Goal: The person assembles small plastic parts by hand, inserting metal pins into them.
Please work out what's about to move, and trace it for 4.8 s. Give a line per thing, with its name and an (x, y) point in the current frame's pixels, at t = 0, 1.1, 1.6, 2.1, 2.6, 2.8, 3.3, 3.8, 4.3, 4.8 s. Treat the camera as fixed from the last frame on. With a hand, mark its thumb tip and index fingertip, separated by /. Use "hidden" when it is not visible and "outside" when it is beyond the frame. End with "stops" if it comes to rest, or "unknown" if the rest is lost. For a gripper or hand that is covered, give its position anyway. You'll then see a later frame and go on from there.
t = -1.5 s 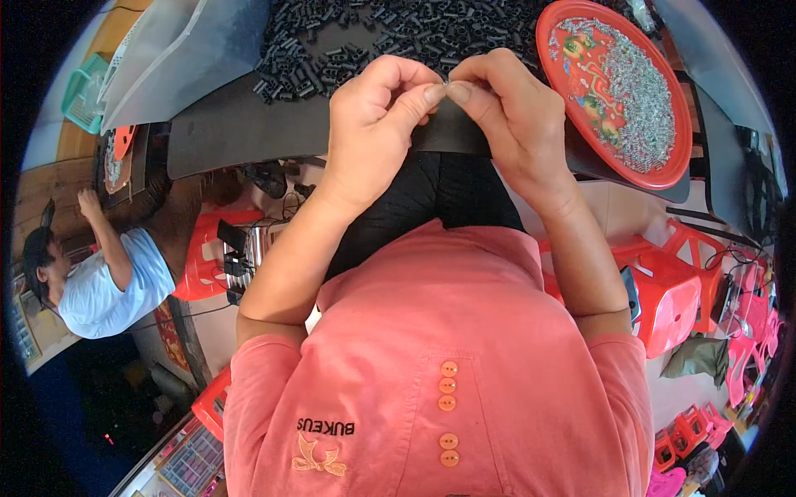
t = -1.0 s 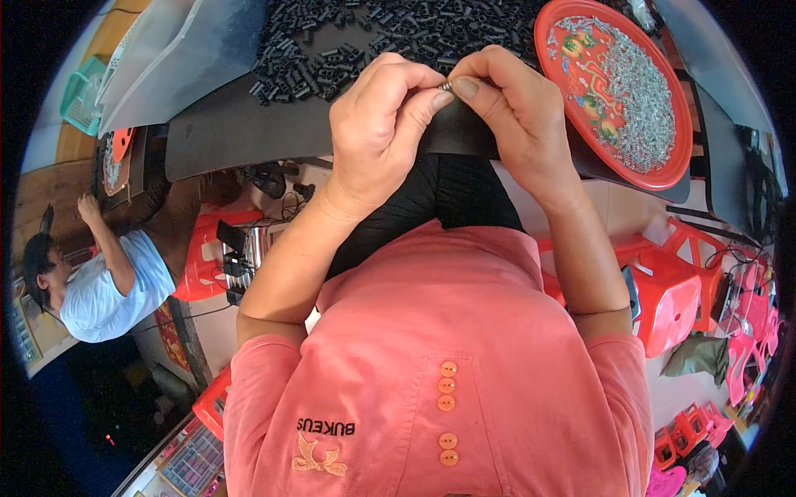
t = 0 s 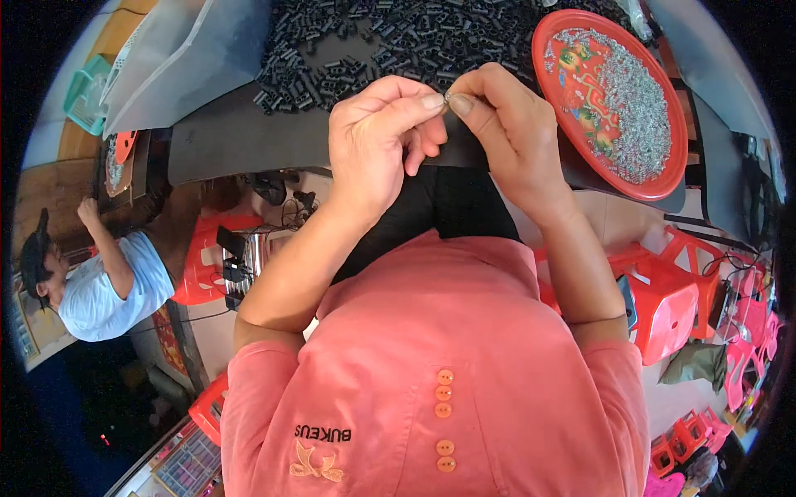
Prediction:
small metal spring pin: (446, 99) hidden (421, 94) (427, 100) (443, 110) (416, 118) (406, 132) (399, 136) (400, 132) (371, 115)
left hand: (432, 92)/(439, 104) (426, 105)/(419, 107) (412, 98)/(407, 99) (416, 104)/(412, 103) (423, 107)/(430, 114) (393, 118)/(400, 121) (277, 91)/(278, 80) (292, 77)/(298, 61) (288, 64)/(284, 57) (337, 110)/(350, 99)
right hand: (456, 104)/(460, 95) (444, 106)/(447, 98) (460, 110)/(465, 103) (469, 111)/(466, 97) (447, 120)/(441, 104) (431, 117)/(424, 105) (421, 130)/(416, 121) (417, 135)/(410, 125) (416, 131)/(411, 121) (391, 112)/(384, 104)

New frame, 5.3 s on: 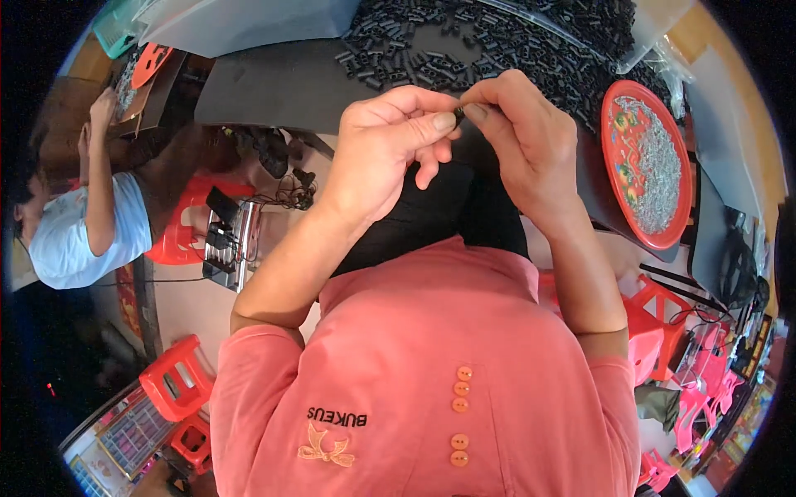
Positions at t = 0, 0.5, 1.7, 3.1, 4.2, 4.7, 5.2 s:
black plastic tube part: (458, 116) hidden (427, 108) (494, 125) (487, 135) (483, 140) (478, 149)
small black plastic insert: hidden hidden hidden (503, 109) (496, 127) (489, 131) (479, 143)
left hand: (446, 114)/(456, 109) (413, 101)/(424, 96) (423, 113)/(434, 107) (488, 125)/(493, 120) (483, 136)/(485, 132) (478, 138)/(480, 137) (471, 142)/(474, 144)
right hand: (477, 114)/(475, 103) (446, 123)/(418, 88) (412, 40)/(410, 32) (512, 116)/(503, 101) (506, 133)/(506, 123) (497, 139)/(502, 130) (488, 148)/(485, 137)

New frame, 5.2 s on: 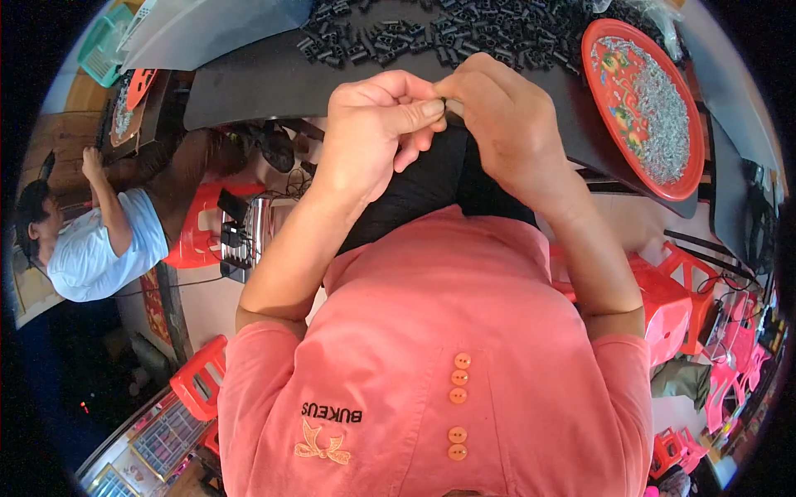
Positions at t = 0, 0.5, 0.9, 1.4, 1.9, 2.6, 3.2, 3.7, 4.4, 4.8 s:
left hand: (435, 99)/(441, 101) (442, 89)/(450, 92) (442, 106)/(450, 116) (437, 115)/(440, 123) (396, 121)/(408, 134) outside (484, 78)/(498, 69) (480, 76)/(491, 67) (486, 83)/(484, 76) (495, 90)/(488, 84)
right hand: (454, 102)/(447, 90) (449, 111)/(454, 72) (438, 124)/(441, 90) (434, 125)/(443, 96) (398, 138)/(405, 112) (542, 104)/(552, 99) (544, 102)/(551, 97) (501, 76)/(506, 84) (509, 77)/(502, 90) (518, 84)/(514, 84)

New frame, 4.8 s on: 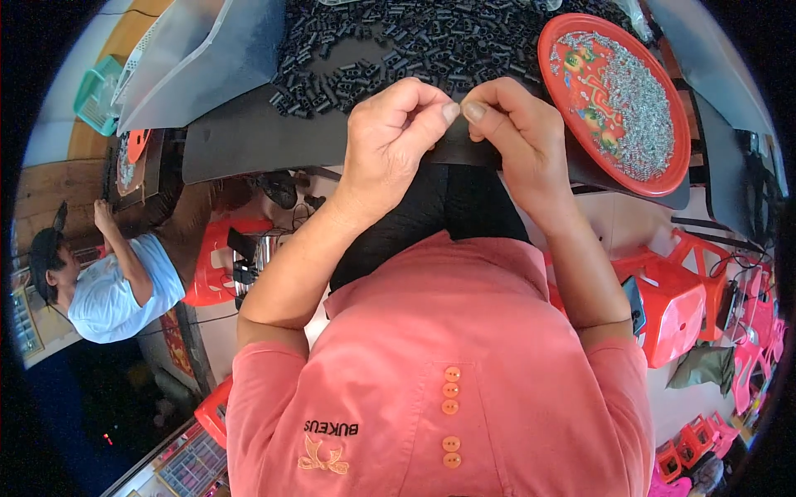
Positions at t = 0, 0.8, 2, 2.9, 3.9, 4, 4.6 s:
small metal spring pin: (460, 106) (465, 102) (483, 109) (485, 110) hidden hidden hidden
left hand: (452, 118)/(445, 114) (441, 108)/(436, 106) outside (350, 113)/(347, 104) (392, 131)/(396, 123) (387, 129)/(392, 121) (386, 139)/(389, 128)
right hand: (472, 108)/(471, 109) (479, 109)/(480, 100) (497, 116)/(498, 109) (499, 118)/(499, 112) (416, 140)/(384, 115) (412, 139)/(381, 116) (348, 35)/(333, 29)

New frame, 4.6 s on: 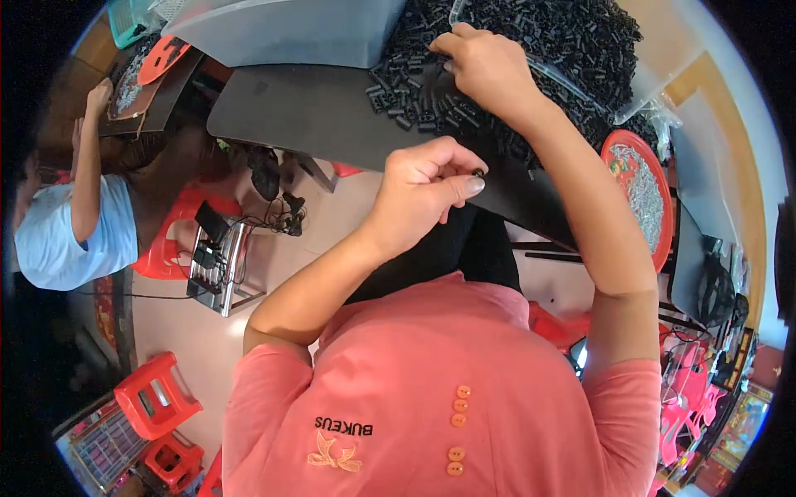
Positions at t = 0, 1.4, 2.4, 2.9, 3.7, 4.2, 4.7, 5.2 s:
black plastic tube part: (479, 174) (480, 177) (479, 176) (477, 174) (504, 173) (520, 191) (519, 198) (513, 204)
small black plastic insert: hidden hidden hidden hidden (513, 163) (525, 181) (528, 191) hidden
left hand: (478, 184)/(482, 175) (479, 188)/(481, 179) (478, 189)/(477, 180) (478, 184)/(479, 175) (502, 179)/(502, 168) (521, 196)/(520, 189) (516, 201)/(514, 194) (509, 208)/(508, 204)
right hand: (454, 64)/(440, 50) (479, 50)/(468, 42) (460, 75)/(456, 64) (460, 72)/(461, 63) (520, 170)/(516, 156) (534, 187)/(530, 178) (530, 198)/(538, 191) (519, 210)/(531, 205)

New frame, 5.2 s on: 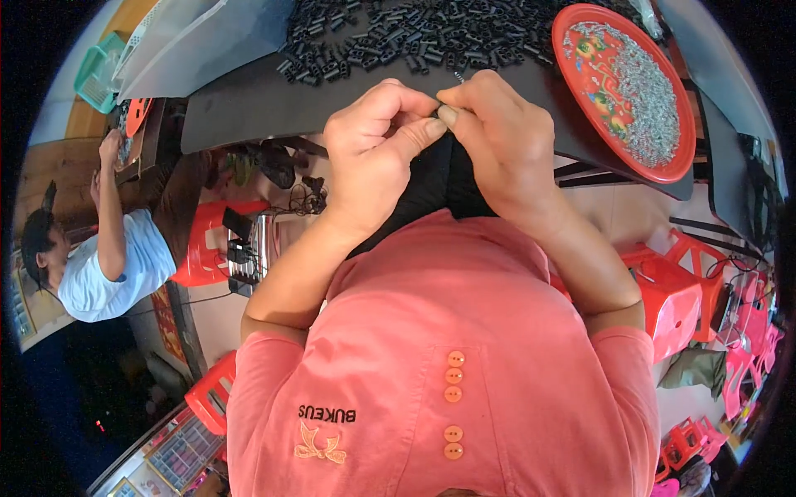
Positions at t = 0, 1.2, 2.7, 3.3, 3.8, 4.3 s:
small metal spring pin: (459, 77) (459, 77) hidden (472, 117) (463, 115) (481, 96)
left hand: (438, 119)/(432, 115) (425, 158)/(429, 165) (447, 83)/(455, 74) (461, 105)/(465, 116) (450, 105)/(454, 113) (403, 70)/(415, 56)
right hand: (446, 117)/(453, 106) (426, 174)/(432, 148) (512, 106)/(518, 93) (476, 125)/(476, 104) (471, 120)/(472, 105) (487, 103)/(493, 94)

